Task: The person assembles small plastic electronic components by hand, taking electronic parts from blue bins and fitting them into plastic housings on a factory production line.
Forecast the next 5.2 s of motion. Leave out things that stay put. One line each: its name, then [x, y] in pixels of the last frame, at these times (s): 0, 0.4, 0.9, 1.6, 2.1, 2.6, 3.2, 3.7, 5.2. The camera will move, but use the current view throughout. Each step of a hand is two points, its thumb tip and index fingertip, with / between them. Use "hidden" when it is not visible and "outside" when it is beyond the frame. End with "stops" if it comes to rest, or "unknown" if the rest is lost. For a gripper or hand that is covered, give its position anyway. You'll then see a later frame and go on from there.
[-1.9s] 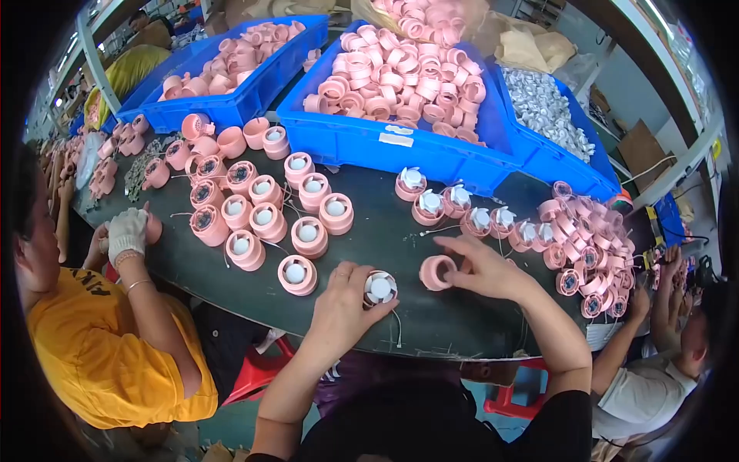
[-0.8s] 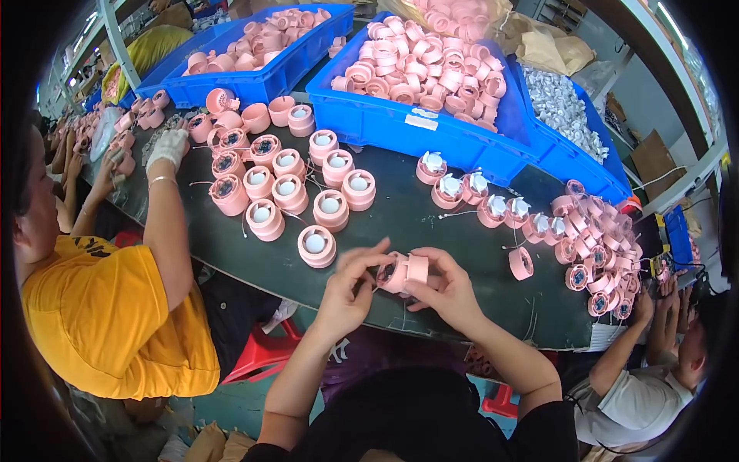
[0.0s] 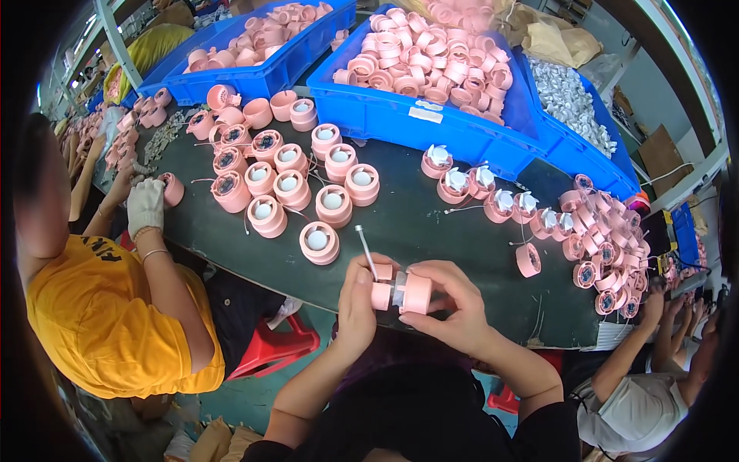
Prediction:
pink wired base with white fan: [382, 288] [388, 293] [386, 294] [400, 285] [370, 246] [372, 218] stops
pink plastic housing ring: [417, 293] [410, 297] [407, 301] [406, 305] [362, 247] [374, 210] stops
pink wired base with white fan: [436, 161] [436, 161] [436, 161] [436, 161] [436, 161] [436, 161] [436, 161] [438, 165] [375, 272]
pink wired base without fan: [528, 260] [528, 260] [528, 260] [528, 260] [527, 252] [445, 245] [517, 258] stops
left hand: [363, 269]/[386, 261] [365, 273]/[392, 264] [412, 314]/[391, 252] [397, 324]/[380, 267] [349, 250]/[336, 227] [453, 262]/[436, 223] [454, 246]/[437, 231] [424, 185]/[418, 152] [357, 274]/[367, 239]
right hand: [405, 316]/[413, 268] [397, 318]/[406, 271] [396, 319]/[410, 275] [409, 325]/[410, 270] [501, 260]/[523, 230] [471, 231]/[440, 231] [519, 259]/[528, 250] [480, 128]/[482, 121] [474, 259]/[453, 234]

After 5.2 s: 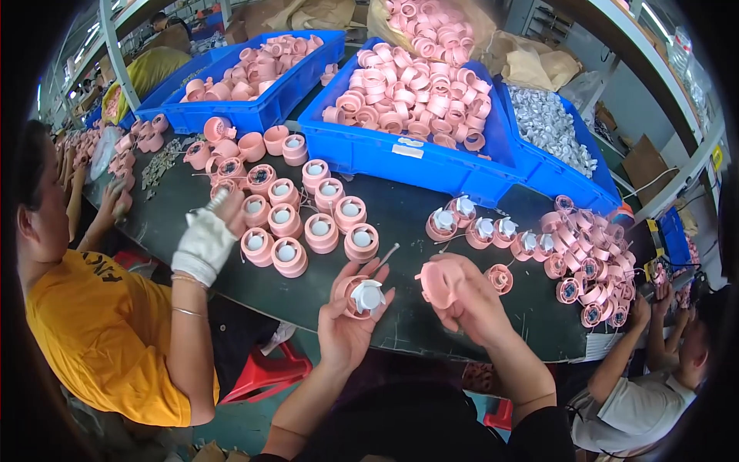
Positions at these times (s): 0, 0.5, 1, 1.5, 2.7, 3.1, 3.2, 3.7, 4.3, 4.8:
pink wired base with white fan: [363, 297] [359, 325] [348, 338] [346, 342] [346, 352] [346, 348] [352, 349] [380, 328] [367, 344] [373, 348]
pink plastic housing ring: [441, 283] [389, 329] [378, 339] [375, 347] [369, 361] [365, 362] [363, 365] [382, 347] [372, 363] [377, 364]
left hand: [347, 299]/[355, 268] [349, 330]/[354, 282] [354, 345]/[351, 302] [359, 357]/[356, 312] [368, 383]/[357, 330] [372, 398]/[362, 329] [367, 395]/[367, 319] [376, 364]/[362, 314] [382, 379]/[372, 325] [389, 379]/[376, 329]
right hand: [454, 283]/[435, 261] [383, 350]/[394, 304] [375, 358]/[381, 318] [375, 361]/[375, 332] [376, 367]/[377, 346] [382, 387]/[372, 324] [383, 375]/[371, 325] [392, 361]/[393, 312] [383, 374]/[385, 328] [390, 377]/[388, 335]

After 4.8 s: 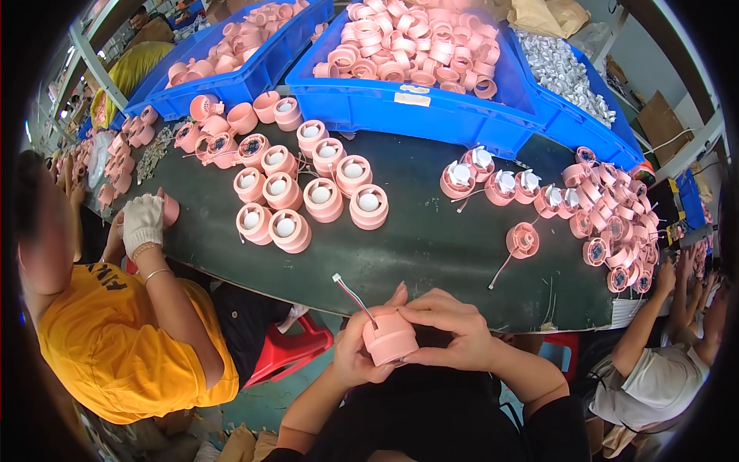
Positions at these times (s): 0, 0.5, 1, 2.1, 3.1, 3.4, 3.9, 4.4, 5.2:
pink wired base with white fan: [387, 328] [376, 253] [380, 230] [400, 211] [379, 199] stops
pink plastic housing ring: [393, 345] [390, 264] [395, 239] [401, 207] [379, 190] stops
pink wired base with white fan: [457, 180] [457, 180] [457, 180] [457, 180] [408, 226] [400, 248] [377, 273] [374, 290] [378, 299]
pink plastic housing ring: hidden hidden hidden hidden [456, 234] [447, 229] [429, 264] [397, 296] [389, 317]
left hand: [407, 359]/[390, 305] [357, 236]/[399, 244] [359, 215]/[397, 222] [400, 206]/[377, 203] [424, 230]/[383, 183] [395, 243]/[369, 211] [377, 272]/[365, 239] [362, 288]/[372, 254] [406, 334]/[386, 267]
right hand: [407, 358]/[403, 312] [447, 142]/[445, 133] [415, 90]/[433, 98] [442, 96]/[448, 84] [455, 270]/[446, 235] [460, 257]/[454, 228] [430, 285]/[420, 246] [402, 318]/[396, 270] [410, 323]/[397, 261]

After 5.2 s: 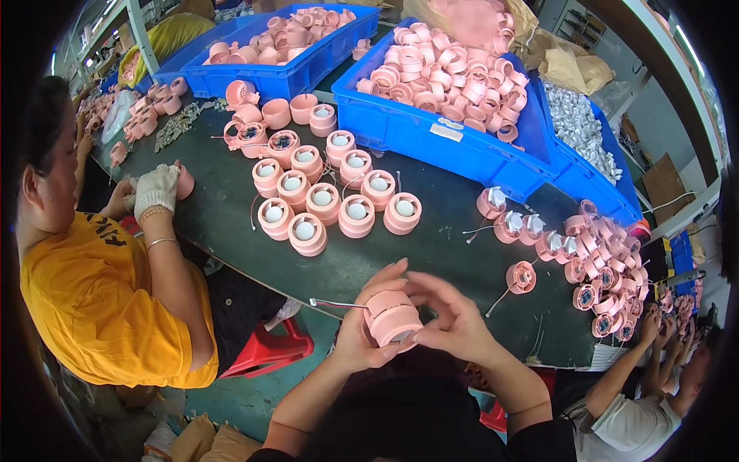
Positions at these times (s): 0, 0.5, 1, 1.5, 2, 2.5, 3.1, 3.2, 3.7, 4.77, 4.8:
pink wired base with white fan: [388, 310] [408, 301] [396, 282] [377, 253] stops
pink plastic housing ring: [397, 327] [413, 320] [397, 289] [379, 246] stops
pink wired base with white fan: [492, 202] [492, 202] [492, 202] [492, 202] [490, 208] [474, 226] [438, 282] [435, 283] [415, 298] [404, 315] [404, 316]
pink plastic housing ring: hidden hidden hidden hidden [467, 118] [506, 219] [450, 277] [452, 279] [435, 300] [425, 321] [424, 322]
left hand: [409, 346]/[401, 280] [404, 343]/[392, 290] [388, 285]/[383, 258] [469, 240]/[460, 214] [495, 224]/[476, 200] [478, 242]/[467, 209] [432, 298]/[416, 236] [435, 306]/[414, 243] [405, 295]/[413, 263] [411, 335]/[394, 295] [412, 337]/[395, 296]
right hand: [414, 336]/[411, 277] [424, 338]/[424, 285] [458, 206]/[461, 185] [475, 139]/[476, 122] [477, 115]/[486, 106] [510, 229]/[512, 192] [449, 300]/[462, 257] [447, 304]/[464, 260] [433, 328]/[448, 284] [419, 346]/[442, 300] [419, 347]/[440, 301]

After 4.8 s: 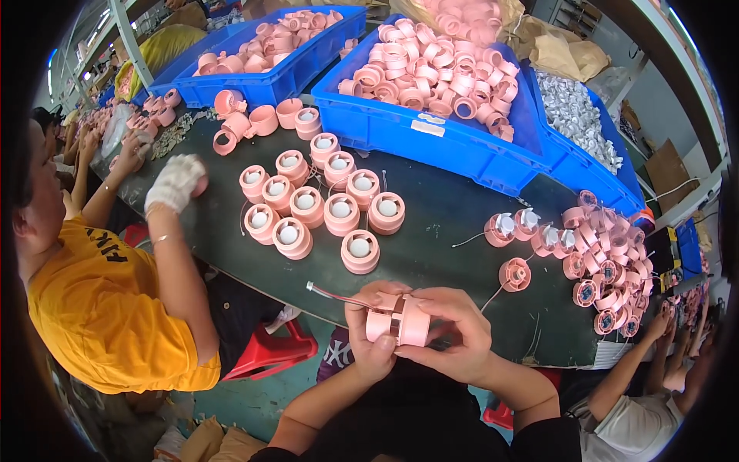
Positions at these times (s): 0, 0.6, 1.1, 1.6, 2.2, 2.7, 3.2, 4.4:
pink wired base with white fan: [382, 318] [385, 318] [408, 294] [412, 270] [398, 212] [375, 210] stops
pink plastic housing ring: [413, 322] [406, 333] [414, 315] [413, 289] [383, 214] [375, 200] stops
pink wired base with white fan: [500, 230] [500, 230] [500, 230] [500, 230] [500, 230] [507, 230] [422, 249] [374, 298]
pink plastic housing ring: hidden hidden hidden hidden hidden [495, 100] [462, 210] [440, 286]
left hand: [392, 339]/[376, 298] [375, 338]/[382, 281] [414, 336]/[392, 273] [411, 304]/[397, 255] [371, 214]/[372, 192] [508, 248]/[497, 217] [433, 267]/[413, 227] [386, 311]/[381, 264]
right hand: [401, 349]/[419, 303] [408, 344]/[411, 286] [414, 329]/[417, 268] [421, 310]/[420, 263] [463, 118]/[468, 112] [497, 104]/[501, 84] [464, 206]/[454, 196] [459, 282]/[437, 278]

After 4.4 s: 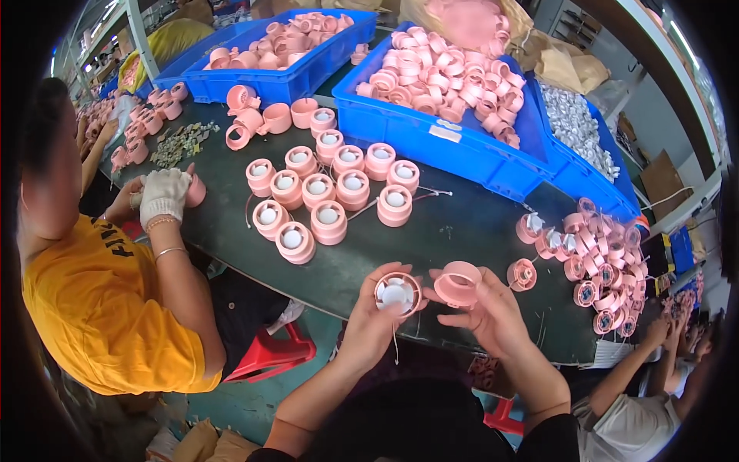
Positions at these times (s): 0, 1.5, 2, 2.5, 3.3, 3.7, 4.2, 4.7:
pink wired base with white fan: [396, 296] [376, 324] [373, 324] [368, 333] [360, 338] [388, 298] [397, 292] [356, 244]
pink plastic housing ring: [458, 284] [405, 324] [405, 327] [399, 331] [388, 336] [403, 315] [402, 308] [352, 242]
pink wired base without fan: [522, 275] [522, 275] [522, 275] [522, 275] [522, 275] [522, 275] [522, 275] [497, 273]
left hand: [408, 308]/[400, 263] [370, 324]/[380, 289] [366, 328]/[376, 292] [368, 348]/[368, 309] [409, 368]/[368, 307] [403, 344]/[374, 282] [394, 312]/[380, 278] [378, 240]/[364, 219]
right hand: [478, 280]/[455, 277] [398, 345]/[408, 302] [396, 348]/[406, 304] [391, 349]/[401, 307] [387, 354]/[394, 306] [404, 335]/[397, 281] [410, 322]/[417, 273] [492, 295]/[502, 258]

